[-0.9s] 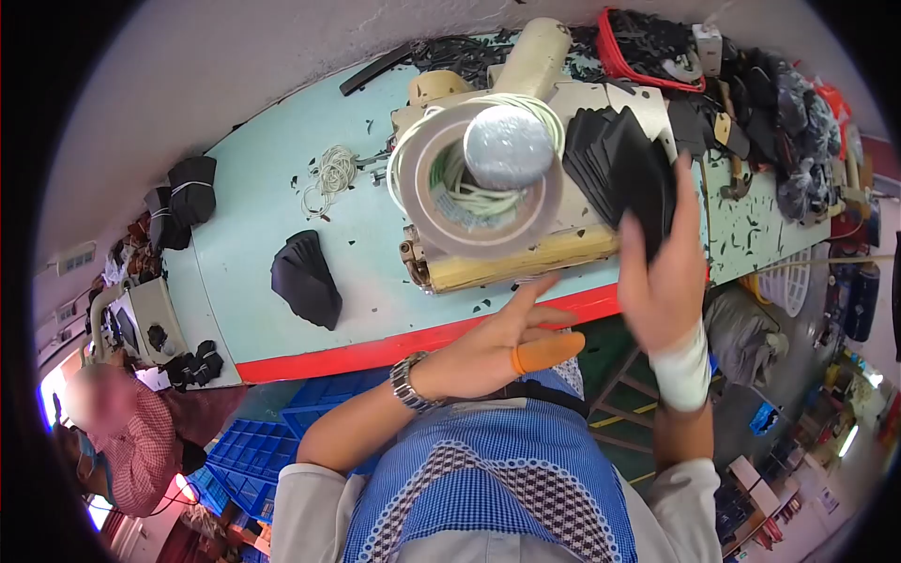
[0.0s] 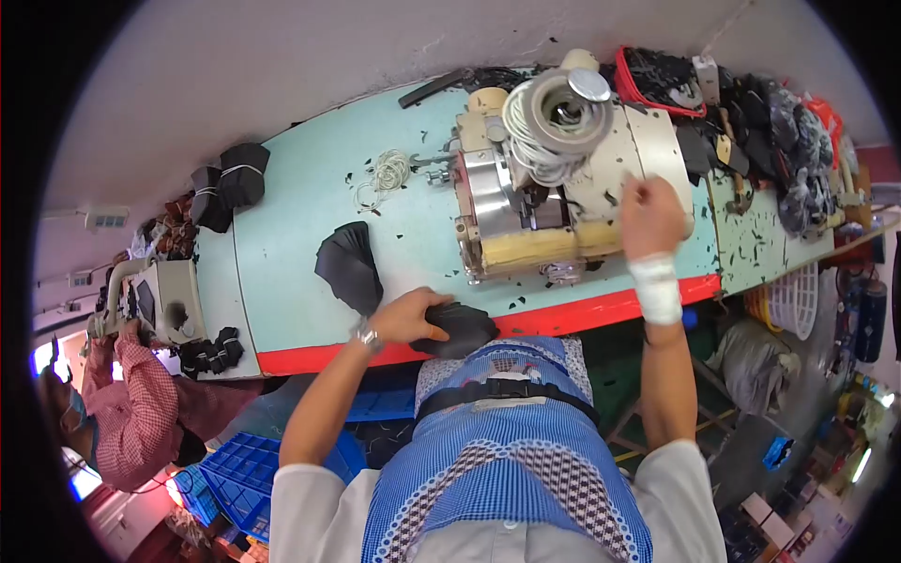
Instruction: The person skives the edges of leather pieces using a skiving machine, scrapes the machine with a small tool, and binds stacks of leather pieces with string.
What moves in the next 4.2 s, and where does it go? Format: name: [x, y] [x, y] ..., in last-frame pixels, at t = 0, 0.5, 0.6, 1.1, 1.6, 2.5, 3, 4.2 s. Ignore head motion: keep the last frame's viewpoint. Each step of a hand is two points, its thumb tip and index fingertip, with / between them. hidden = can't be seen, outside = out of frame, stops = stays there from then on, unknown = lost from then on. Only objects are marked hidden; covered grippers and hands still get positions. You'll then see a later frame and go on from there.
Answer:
stack of black leather pieces: [456, 329] [474, 285] stops
black leather piece: hidden [475, 334] [503, 356] [501, 298] [458, 267] [582, 202] [637, 175] [637, 175]
left hand: [447, 337]/[448, 307] [453, 321]/[457, 306] [490, 339]/[496, 322] [493, 256]/[492, 261] [496, 207]/[505, 190] [482, 255]/[484, 207] [482, 247]/[484, 199] [493, 313]/[496, 290]
right hand: [628, 176]/[637, 192] [547, 283]/[551, 286] [551, 280]/[553, 278] [552, 282]/[558, 285] [576, 257]/[581, 237] [583, 226]/[575, 209] [567, 207]/[570, 190] [577, 280]/[578, 253]

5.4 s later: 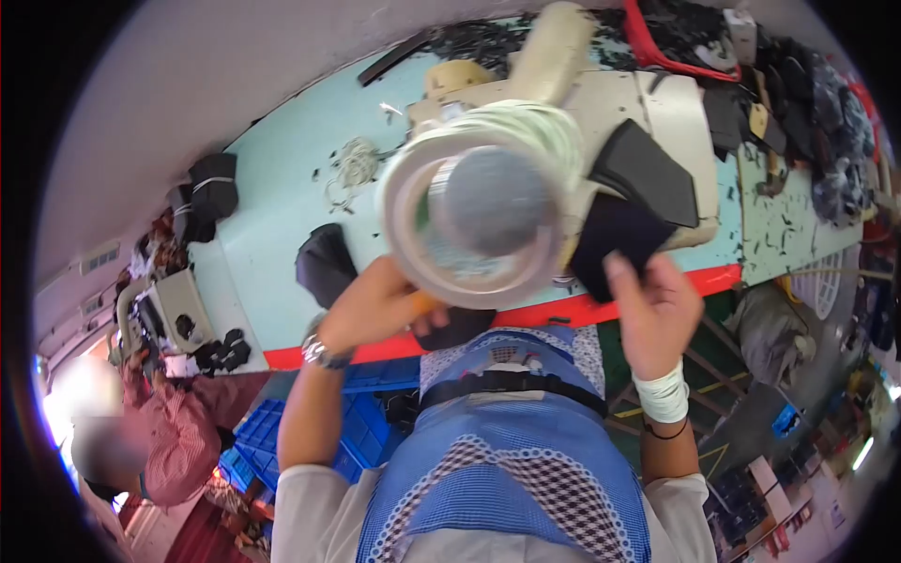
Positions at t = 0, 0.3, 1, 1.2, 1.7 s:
black leather piece: [617, 243] [650, 170] stops
black leather piece: hidden hidden [497, 366] [530, 366] [474, 328]
left hand: [448, 300]/[445, 275] [440, 357]/[436, 329] [496, 354]/[503, 320] [524, 381]/[522, 359] [458, 294]/[456, 280]
right hand: [615, 265]/[617, 245] [561, 302]/[563, 274] [526, 352]/[515, 327] [618, 328]/[603, 308] [766, 191]/[761, 175]

